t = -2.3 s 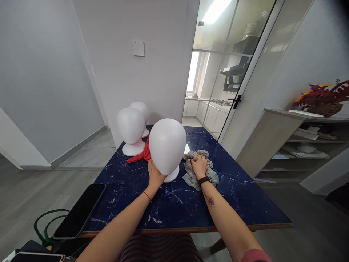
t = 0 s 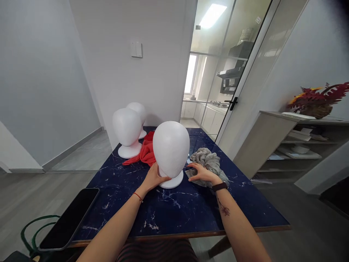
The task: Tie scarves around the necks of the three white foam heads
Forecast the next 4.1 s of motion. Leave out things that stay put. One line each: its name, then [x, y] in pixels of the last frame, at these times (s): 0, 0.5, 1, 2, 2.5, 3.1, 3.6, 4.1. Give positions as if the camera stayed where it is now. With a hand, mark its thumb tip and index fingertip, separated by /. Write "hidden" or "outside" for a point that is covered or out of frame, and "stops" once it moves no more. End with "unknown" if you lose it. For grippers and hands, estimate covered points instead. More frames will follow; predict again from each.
grey scarf: [207, 167] [210, 166] [211, 165] [196, 188] [187, 203] [181, 186] [175, 190] [177, 194]
right hand: [188, 176]/[186, 166] [196, 159]/[197, 159] [201, 156]/[200, 158] unknown

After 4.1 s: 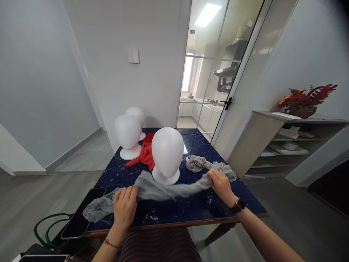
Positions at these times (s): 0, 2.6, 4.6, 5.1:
grey scarf: [174, 191] [180, 155] [189, 162] [187, 168]
left hand: [133, 198]/[140, 192] [148, 193]/[158, 189] [141, 150]/[141, 146] [152, 175]/[154, 174]
right hand: [211, 177]/[205, 176] [220, 107]/[219, 109] [183, 131]/[188, 134] [187, 164]/[189, 170]

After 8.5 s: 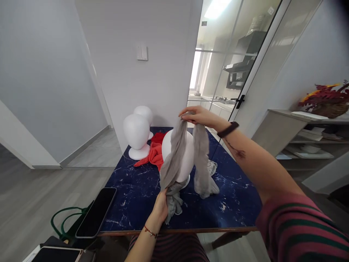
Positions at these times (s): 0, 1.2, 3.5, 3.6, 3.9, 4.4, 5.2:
grey scarf: [179, 156] [199, 184] [170, 182] [173, 186] [175, 185] [186, 191] [178, 198]
left hand: [171, 184]/[174, 183] [180, 191]/[176, 188] [173, 184]/[175, 184] [175, 186]/[174, 184] [176, 192]/[175, 186] [176, 193]/[171, 181] [165, 192]/[173, 192]
right hand: [182, 117]/[179, 116] [213, 219]/[205, 194] [173, 128]/[173, 129] [179, 131]/[180, 133] [201, 153]/[199, 154] [190, 203]/[189, 195] [185, 200]/[182, 201]

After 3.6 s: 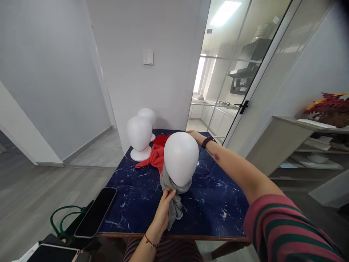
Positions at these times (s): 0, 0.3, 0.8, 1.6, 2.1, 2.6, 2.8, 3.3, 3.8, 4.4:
grey scarf: [173, 189] [175, 188] [186, 196] [178, 202] [174, 200] [171, 195] [172, 193] [177, 197] stops
left hand: [175, 190]/[174, 187] [177, 195]/[175, 189] [177, 196]/[171, 184] [165, 195]/[173, 196] [174, 207]/[179, 206] [153, 188]/[155, 189] [149, 183]/[150, 183] [173, 195]/[177, 190] [173, 190]/[177, 185] [176, 193]/[172, 198]
right hand: [182, 135]/[182, 136] [202, 158]/[201, 159] [190, 207]/[189, 200] [185, 205]/[182, 205] [172, 194]/[172, 197] [171, 205]/[171, 197] [174, 212]/[175, 192] [173, 210]/[175, 188] [173, 207]/[175, 189] [173, 207]/[170, 195]

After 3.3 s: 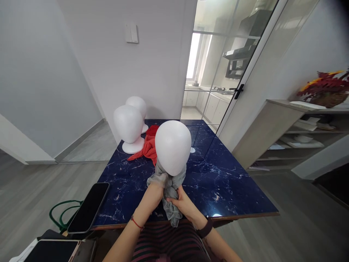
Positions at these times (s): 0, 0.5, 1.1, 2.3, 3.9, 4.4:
left hand: [166, 186]/[171, 180] [166, 181]/[170, 176] [169, 184]/[165, 188] [153, 182]/[154, 175] [164, 195]/[163, 186] [149, 196]/[147, 200]
right hand: [167, 200]/[169, 179] [167, 197]/[168, 180] [166, 197]/[163, 186] [165, 195]/[165, 182] [167, 194]/[168, 189] [171, 192]/[172, 186]

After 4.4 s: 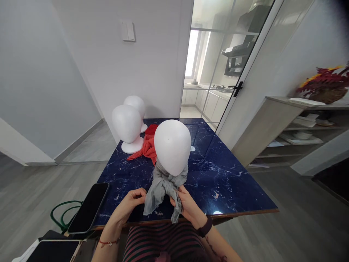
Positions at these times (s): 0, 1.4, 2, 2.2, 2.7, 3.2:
grey scarf: [167, 187] [169, 187] [170, 186] [169, 183] [168, 174] [174, 185]
left hand: [149, 196]/[147, 199] [156, 174]/[157, 169] [167, 189]/[168, 187] [155, 184]/[156, 185] [138, 166]/[140, 165] [173, 204]/[170, 206]
right hand: [171, 190]/[172, 185] [167, 194]/[164, 188] [172, 189]/[171, 188] [172, 187]/[173, 186] [184, 176]/[184, 173] [172, 190]/[176, 172]

